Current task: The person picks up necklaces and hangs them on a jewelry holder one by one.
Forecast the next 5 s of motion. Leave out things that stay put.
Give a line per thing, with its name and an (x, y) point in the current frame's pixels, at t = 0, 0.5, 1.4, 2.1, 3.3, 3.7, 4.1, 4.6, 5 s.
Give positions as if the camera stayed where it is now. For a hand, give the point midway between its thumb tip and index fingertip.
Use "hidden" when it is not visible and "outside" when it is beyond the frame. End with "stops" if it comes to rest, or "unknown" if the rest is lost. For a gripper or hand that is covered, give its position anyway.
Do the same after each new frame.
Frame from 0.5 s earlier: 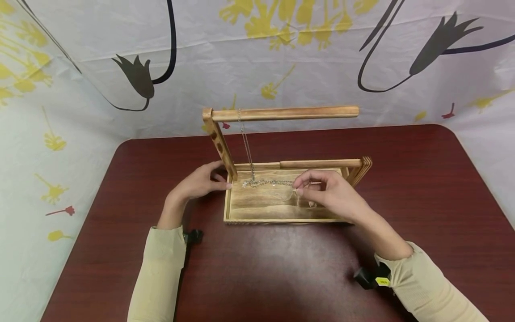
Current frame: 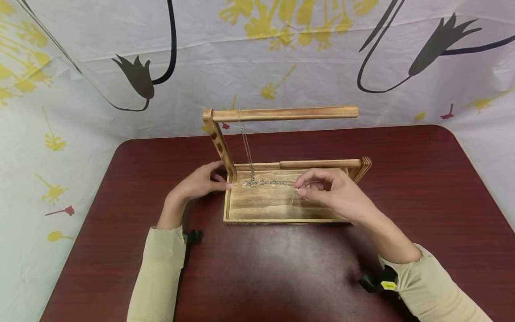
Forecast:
thin pale snake-chain necklace: (299, 195) (309, 196) (330, 183) (349, 172) (376, 144) (380, 132) (379, 124) (376, 117) (372, 114)
right hand: (302, 190) (311, 186) (338, 175) (362, 164) (394, 127) (401, 109) (397, 100) (393, 92) (390, 90)

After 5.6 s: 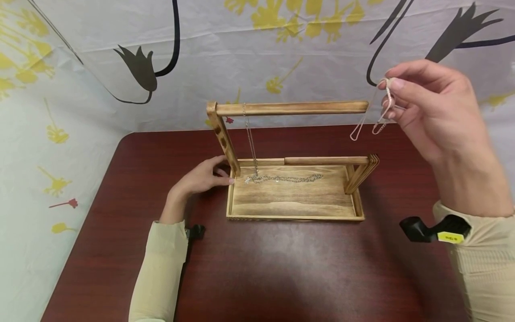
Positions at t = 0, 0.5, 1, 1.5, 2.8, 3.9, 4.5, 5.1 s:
thin pale snake-chain necklace: (377, 107) (374, 105) (369, 106) (363, 104) (326, 113) (291, 120) (277, 122) (269, 129)
right hand: (393, 81) (391, 79) (384, 78) (377, 76) (338, 92) (300, 103) (286, 109) (280, 113)

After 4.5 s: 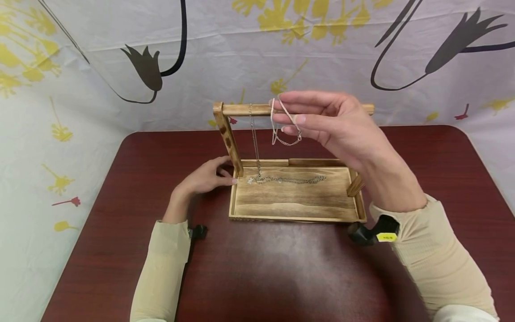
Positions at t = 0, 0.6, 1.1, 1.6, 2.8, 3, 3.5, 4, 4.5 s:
thin pale snake-chain necklace: (282, 123) (275, 130) (276, 133) (273, 132) (275, 135) stops
right hand: (293, 110) (286, 114) (289, 123) (289, 128) (298, 151) (298, 157) (299, 172) (304, 178) (311, 182)

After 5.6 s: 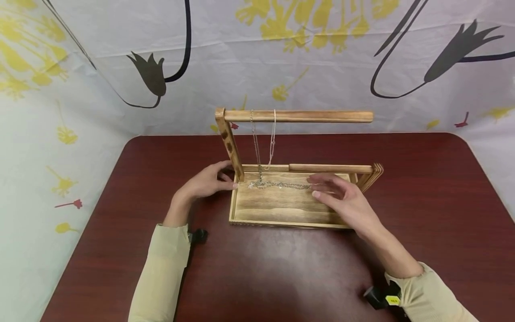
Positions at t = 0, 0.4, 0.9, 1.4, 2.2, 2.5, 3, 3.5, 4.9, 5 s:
right hand: (316, 185) (313, 184) (312, 184) (309, 183) (306, 184) (305, 185) (304, 189) (303, 191) (302, 186) (302, 187)

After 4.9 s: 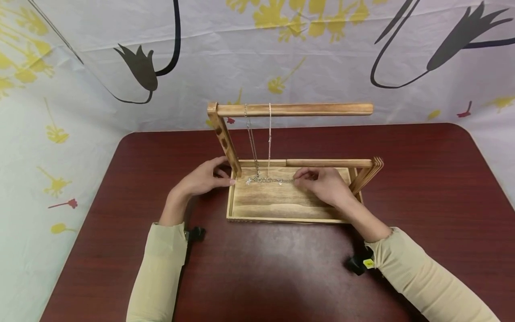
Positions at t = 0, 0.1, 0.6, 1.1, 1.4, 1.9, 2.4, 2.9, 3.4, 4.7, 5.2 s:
silver link necklace with charms: (284, 181) (284, 181) (285, 183) (287, 185) (289, 187) (288, 190) (294, 194) (302, 192) (309, 185) (346, 168) (369, 165)
right hand: (301, 182) (300, 182) (302, 179) (301, 184) (303, 184) (300, 190) (302, 190) (309, 182) (316, 176) (367, 153) (393, 140)

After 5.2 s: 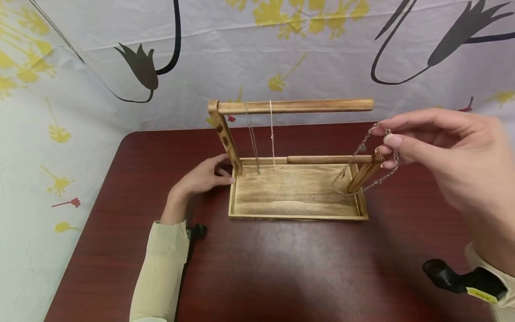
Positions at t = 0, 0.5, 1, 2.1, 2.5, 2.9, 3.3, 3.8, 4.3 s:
silver link necklace with charms: (370, 161) (383, 152) hidden (417, 138) (411, 127) (394, 124) (374, 122) (349, 123) (338, 127)
right hand: (393, 136) (409, 123) unknown

